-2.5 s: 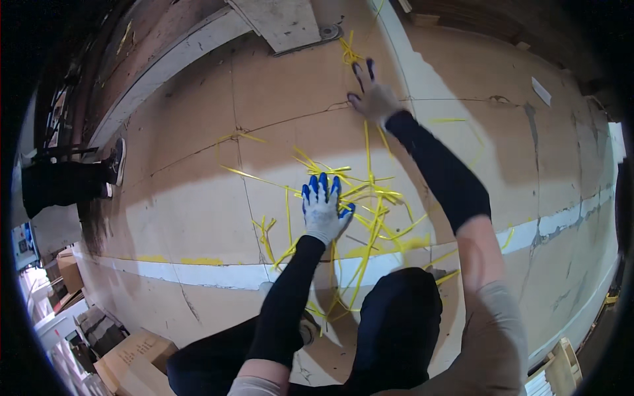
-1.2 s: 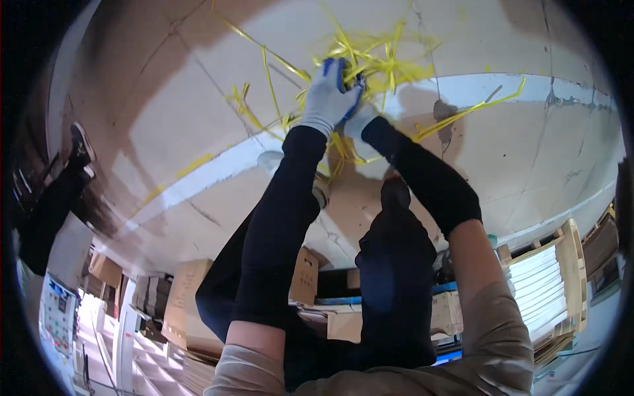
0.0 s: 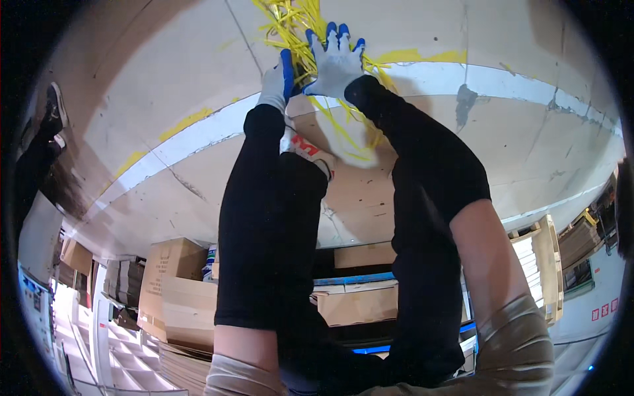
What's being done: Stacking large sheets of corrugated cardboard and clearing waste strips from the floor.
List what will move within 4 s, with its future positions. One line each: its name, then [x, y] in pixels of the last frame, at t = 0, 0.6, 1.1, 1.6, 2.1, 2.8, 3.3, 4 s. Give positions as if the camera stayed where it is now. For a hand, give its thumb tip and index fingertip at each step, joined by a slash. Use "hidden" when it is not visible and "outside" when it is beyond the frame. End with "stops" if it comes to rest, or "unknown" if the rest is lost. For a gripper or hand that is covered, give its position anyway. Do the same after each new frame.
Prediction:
bunch of yellow plastic strips: [305, 42] [368, 33] [598, 156] [603, 303] outside [143, 388] [134, 365] [169, 366]
left hand: [286, 46]/[305, 60] [251, 94]/[265, 103] [240, 232]/[260, 222] [255, 351]/[256, 331] unknown
right hand: [315, 73]/[320, 25] [381, 21]/[375, 12] [605, 176]/[607, 168] unknown

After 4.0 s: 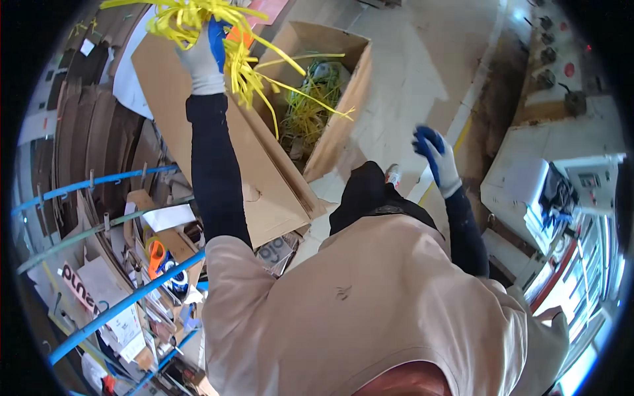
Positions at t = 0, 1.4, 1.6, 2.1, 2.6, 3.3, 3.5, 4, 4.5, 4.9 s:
left hand: [206, 19]/[210, 14] [391, 67]/[386, 74] [450, 141]/[443, 142] [429, 288]/[430, 280] [407, 349]/[410, 343] [360, 385]/[363, 382] outside/[351, 395] outside outside outside
right hand: [426, 140]/[421, 129] [426, 227]/[430, 225] [407, 269]/[409, 267] [353, 310]/[352, 308] [335, 317]/[334, 314] [317, 360]/[317, 357] [317, 368]/[316, 366] [297, 376]/[295, 373] [295, 387]/[292, 385] outside

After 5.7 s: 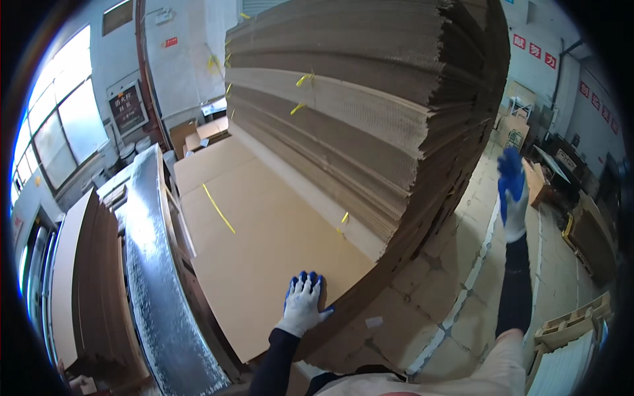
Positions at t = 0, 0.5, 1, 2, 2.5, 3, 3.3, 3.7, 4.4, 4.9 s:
right hand: [506, 184]/[513, 150] [445, 41]/outside [416, 3]/outside outside outside outside outside outside [444, 1]/outside outside

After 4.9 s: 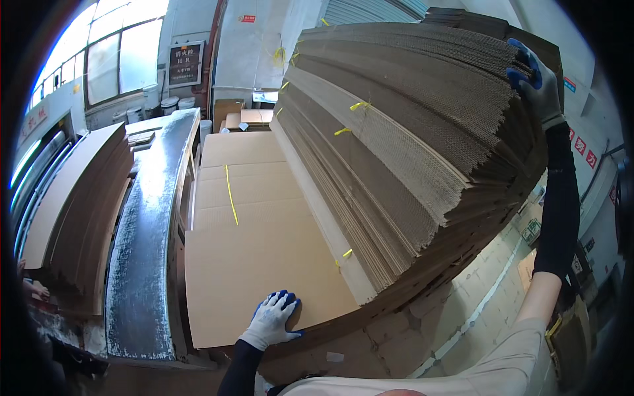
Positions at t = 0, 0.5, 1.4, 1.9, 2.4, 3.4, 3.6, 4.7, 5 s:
bundle of corrugated cardboard sheets: [426, 38] [411, 25] [433, 42] [452, 48] [439, 37] [416, 27] [432, 32] [376, 27] [380, 20]
left hand: [300, 334]/[296, 301] [300, 335]/[295, 303] [304, 339]/[300, 313] [382, 228]/[389, 172] [495, 106]/[476, 63] [523, 77]/[493, 27] [521, 75]/[492, 23] [299, 5]/outside [274, 22]/outside
right hand: [511, 70]/[512, 41] [484, 57]/[482, 14] [516, 83]/[524, 47] [517, 86]/[523, 49] [528, 85]/[533, 54] unknown

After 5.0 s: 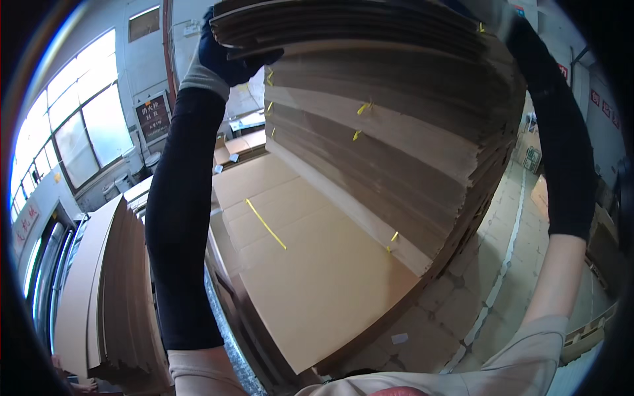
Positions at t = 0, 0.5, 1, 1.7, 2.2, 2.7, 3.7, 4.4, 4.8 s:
bundle of corrugated cardboard sheets: [357, 28] [349, 33] [326, 46] [305, 74] [284, 149] [336, 319] [355, 318] [400, 303] [395, 317]
left hand: [283, 58]/[280, 34] [254, 37]/[266, 34] [209, 59]/[212, 42] [202, 88]/[198, 60] [162, 139]/[149, 107] outside/[253, 369] outside/[310, 387] [364, 372]/[368, 358] [359, 369]/[369, 354]
right hand: outside [447, 9]/[434, 14] [482, 66]/[447, 77] [455, 52]/[424, 58] [436, 103]/[414, 99] [448, 294]/[425, 272] [423, 292]/[405, 305] [472, 247]/[454, 236] [420, 314]/[397, 225]

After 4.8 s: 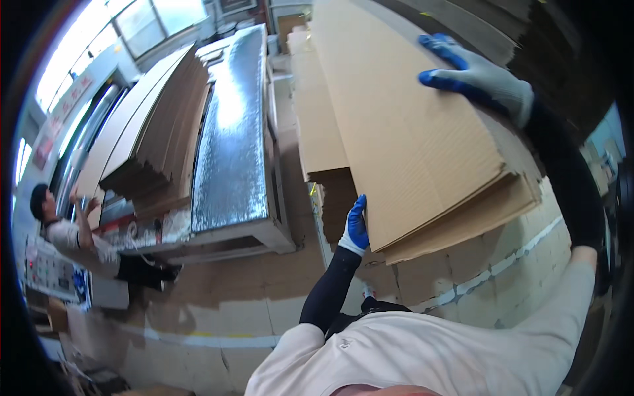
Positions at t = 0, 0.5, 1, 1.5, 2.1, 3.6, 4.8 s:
bundle of corrugated cardboard sheets: [411, 129] [444, 130] [431, 106] [407, 120] [412, 96] [358, 75] [271, 139]
left hand: [361, 197]/[376, 190] [463, 249]/[418, 192] [448, 217]/[388, 222] [442, 194]/[375, 214] [448, 196]/[377, 214] [389, 165]/[346, 154] [296, 247]/[257, 242]
right hand: [424, 73]/[427, 37] [389, 82]/[366, 45] [477, 113]/[410, 63] [459, 120]/[386, 55] [447, 79]/[390, 42] [383, 50]/[375, 44] [317, 81]/[305, 78]

